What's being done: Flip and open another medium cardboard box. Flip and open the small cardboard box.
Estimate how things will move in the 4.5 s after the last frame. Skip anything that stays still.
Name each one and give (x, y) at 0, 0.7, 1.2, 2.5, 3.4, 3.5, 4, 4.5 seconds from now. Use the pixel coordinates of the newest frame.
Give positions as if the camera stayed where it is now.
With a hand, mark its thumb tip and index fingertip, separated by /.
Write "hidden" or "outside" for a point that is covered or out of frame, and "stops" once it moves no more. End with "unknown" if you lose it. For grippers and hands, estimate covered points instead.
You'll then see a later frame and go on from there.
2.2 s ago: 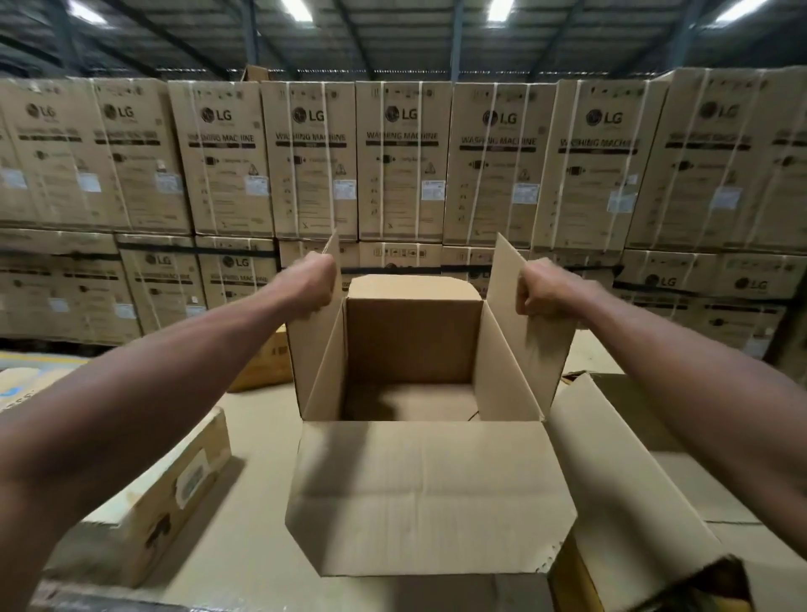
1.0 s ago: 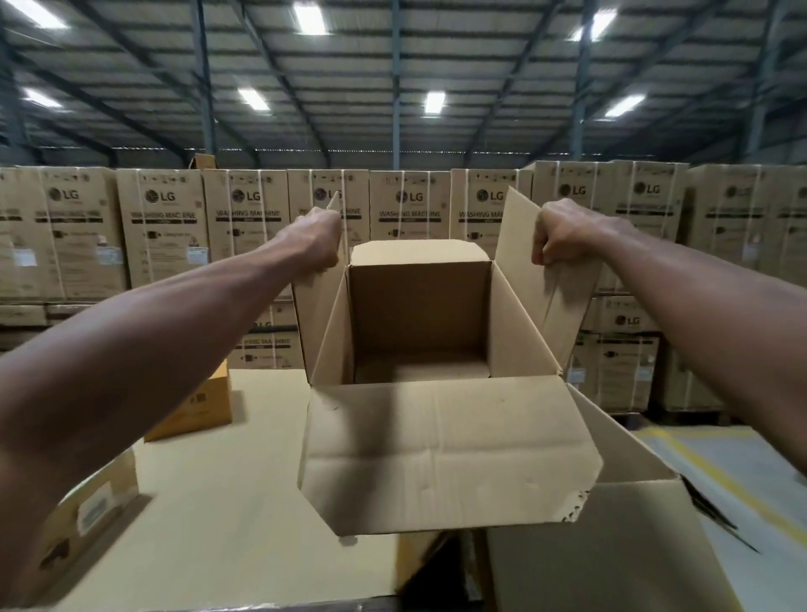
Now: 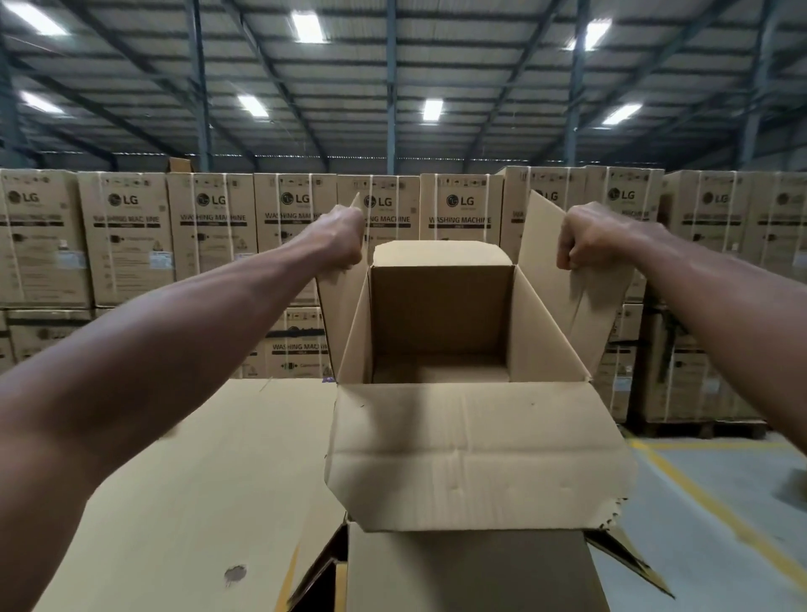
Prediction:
medium open brown cardboard box: (454, 372) (466, 426) (462, 472) (455, 482) (458, 485) (458, 485) (433, 481) (433, 481)
left hand: (354, 255)/(353, 251) (371, 327)/(375, 328) (370, 387)/(375, 389) (394, 408)/(368, 401) (335, 458)/(331, 457) (338, 455)/(333, 454) (359, 467)/(359, 452) outside
right hand: (570, 265)/(566, 262) (553, 326)/(548, 326) (542, 384)/(538, 381) (582, 457)/(572, 451) (583, 455)/(571, 453) (581, 449)/(569, 446) (500, 428)/(490, 419) (360, 532)/(346, 523)

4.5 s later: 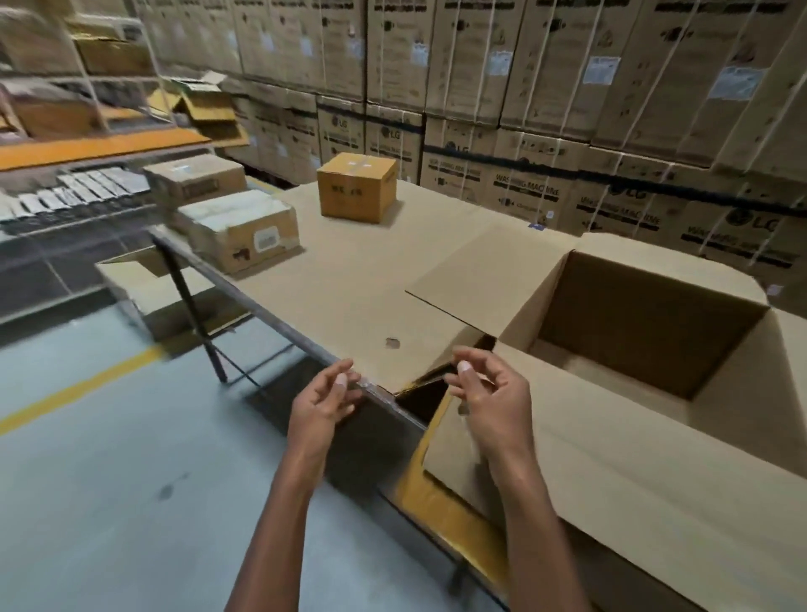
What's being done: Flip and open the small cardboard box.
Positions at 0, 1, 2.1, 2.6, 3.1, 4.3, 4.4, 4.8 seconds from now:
small orange cardboard box: (357, 187) (357, 187) (357, 187) (359, 184) (364, 191) (364, 253) (361, 256) (348, 266)
left hand: (342, 377)/(351, 362) (285, 313)/(293, 309) (323, 192)/(327, 194) (328, 169)/(327, 165) (330, 175)/(330, 170) (307, 239)/(313, 227) (302, 241)/(307, 230) (282, 249)/(289, 237)
right hand: (470, 364)/(460, 348) (346, 321)/(340, 314) (354, 225)/(352, 225) (364, 173)/(376, 170) (374, 182)/(378, 180) (358, 258)/(366, 249) (350, 264)/(360, 253) (330, 281)/(345, 271)

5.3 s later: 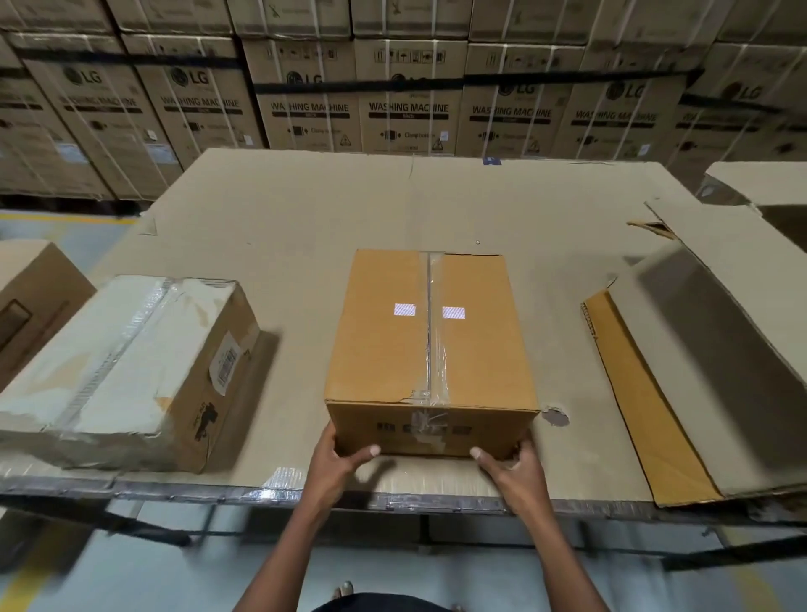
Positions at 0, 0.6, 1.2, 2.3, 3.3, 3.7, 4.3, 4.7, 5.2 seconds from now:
small orange cardboard box: (431, 353) (438, 304) (426, 324) (421, 345) (429, 348) (429, 351) (441, 353) (428, 351) (428, 351)
left hand: (384, 450)/(356, 414) (377, 388)/(335, 340) (362, 362)/(320, 330) (366, 357)/(342, 337) (458, 396)/(450, 371) (447, 387)/(449, 371) (380, 341)/(412, 322) (302, 353)/(290, 336) (324, 350)/(304, 342)
right hand: (469, 453)/(498, 431) (506, 374)/(552, 337) (479, 377)/(538, 345) (473, 369)/(497, 347) (567, 321)/(547, 303) (558, 372)/(577, 364) (568, 359)/(560, 371) (563, 358)/(560, 371) (546, 354)/(561, 360)

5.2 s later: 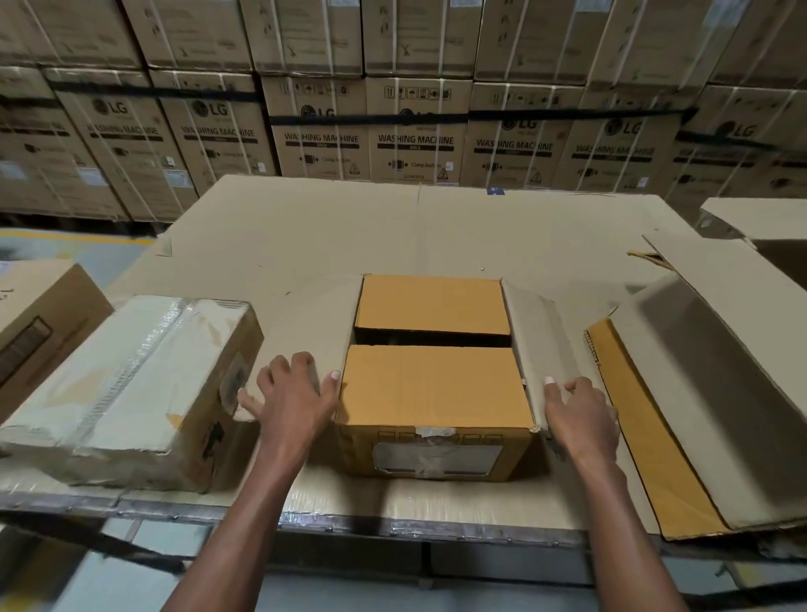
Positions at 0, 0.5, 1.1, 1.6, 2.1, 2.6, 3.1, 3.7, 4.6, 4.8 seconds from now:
small orange cardboard box: (434, 375) (433, 375) (438, 379) (434, 392) (434, 386) (434, 381) (428, 367) (426, 369) (431, 367) (432, 368)
left hand: (333, 372)/(313, 364) (407, 356)/(401, 339) (413, 336)/(405, 400) (423, 439)/(410, 450) (420, 383)/(412, 395) (417, 342)/(407, 302) (414, 287)/(404, 248) (412, 299)/(405, 267) (376, 346)/(374, 320) (365, 347)/(364, 312)
right hand: (550, 380)/(565, 387) (474, 345)/(473, 346) (495, 357)/(493, 388) (454, 443)/(459, 462) (439, 393)/(443, 394) (447, 355)/(452, 307) (446, 293)/(451, 248) (454, 306)/(451, 269) (581, 346)/(581, 318) (573, 327)/(570, 302)

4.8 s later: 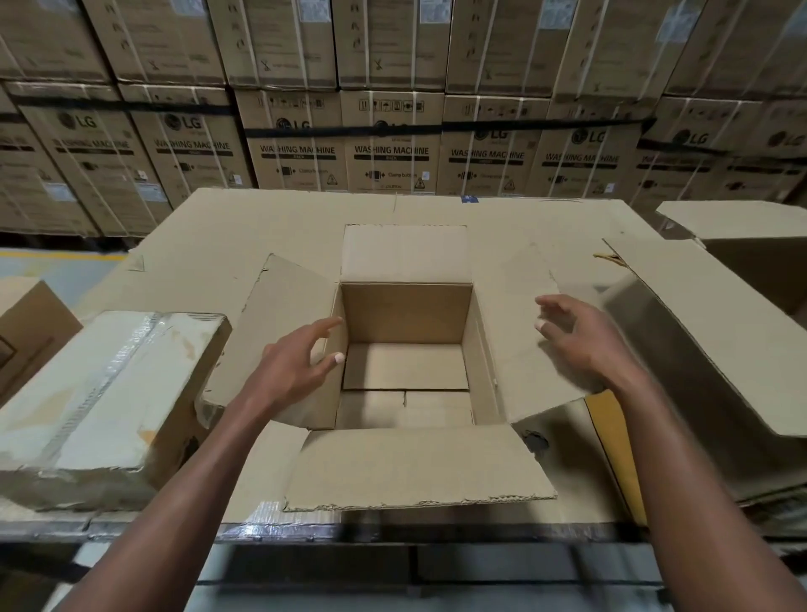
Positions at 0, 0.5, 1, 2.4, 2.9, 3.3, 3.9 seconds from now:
small orange cardboard box: (407, 372) (403, 373) (400, 371) (479, 285) (679, 229) outside outside
left hand: (339, 354)/(338, 319) (284, 327)/(273, 301) (316, 321)/(315, 286) (331, 116)/(356, 118) outside outside outside
right hand: (539, 326)/(535, 302) (478, 317)/(476, 308) (481, 319)/(480, 315) (687, 177)/(661, 164) outside outside outside

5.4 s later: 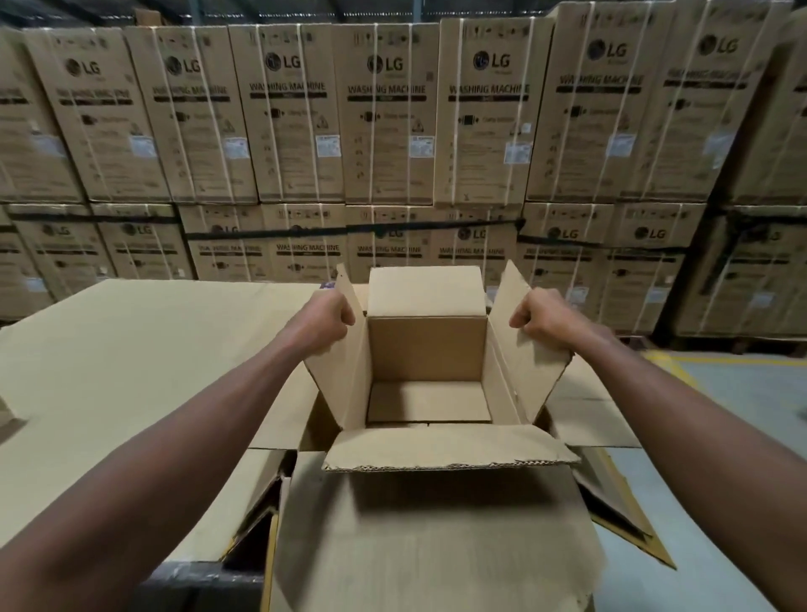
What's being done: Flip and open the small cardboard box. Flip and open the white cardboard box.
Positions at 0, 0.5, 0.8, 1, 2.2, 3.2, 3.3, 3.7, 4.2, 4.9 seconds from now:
small orange cardboard box: (431, 385) (423, 394) (424, 395) (423, 394) (420, 386) (387, 405) (387, 405) hidden hidden hidden
left hand: (340, 327)/(352, 317) (339, 355)/(350, 345) (327, 357)/(340, 347) (324, 356)/(339, 347) (356, 356)/(347, 347) (129, 575)/(140, 552) outside/(74, 596) outside outside outside
right hand: (527, 329)/(514, 321) (515, 365)/(506, 352) (520, 364)/(508, 353) (522, 364)/(509, 354) (510, 365)/(513, 349) (228, 522)/(217, 501) (149, 561)/(135, 545) outside outside outside

